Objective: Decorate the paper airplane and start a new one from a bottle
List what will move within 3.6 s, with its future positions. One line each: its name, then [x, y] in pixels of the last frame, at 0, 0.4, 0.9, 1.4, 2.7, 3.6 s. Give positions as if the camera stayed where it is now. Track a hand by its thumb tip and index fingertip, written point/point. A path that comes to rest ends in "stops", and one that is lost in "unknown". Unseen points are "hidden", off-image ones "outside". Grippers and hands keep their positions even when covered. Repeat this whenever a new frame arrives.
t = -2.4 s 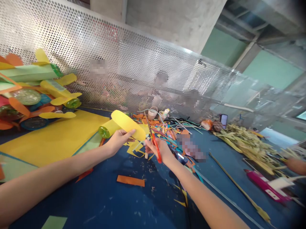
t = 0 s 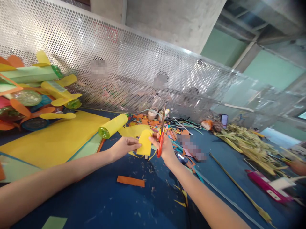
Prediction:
red-handled scissors: [162, 134] [162, 135] [165, 134] [152, 142] stops
rounded yellow paper wing cutout: [145, 142] [145, 145] [147, 144] [141, 132] [140, 135] [140, 134]
left hand: [143, 146]/[143, 151] [143, 146]/[143, 152] [147, 155]/[147, 156] [142, 143]/[143, 144] [142, 147]/[143, 147] [143, 148]/[143, 144]
right hand: [149, 138]/[157, 138] [149, 138]/[157, 140] [152, 136]/[160, 139] [142, 145]/[149, 144] [142, 144]/[150, 146] [145, 144]/[150, 142]

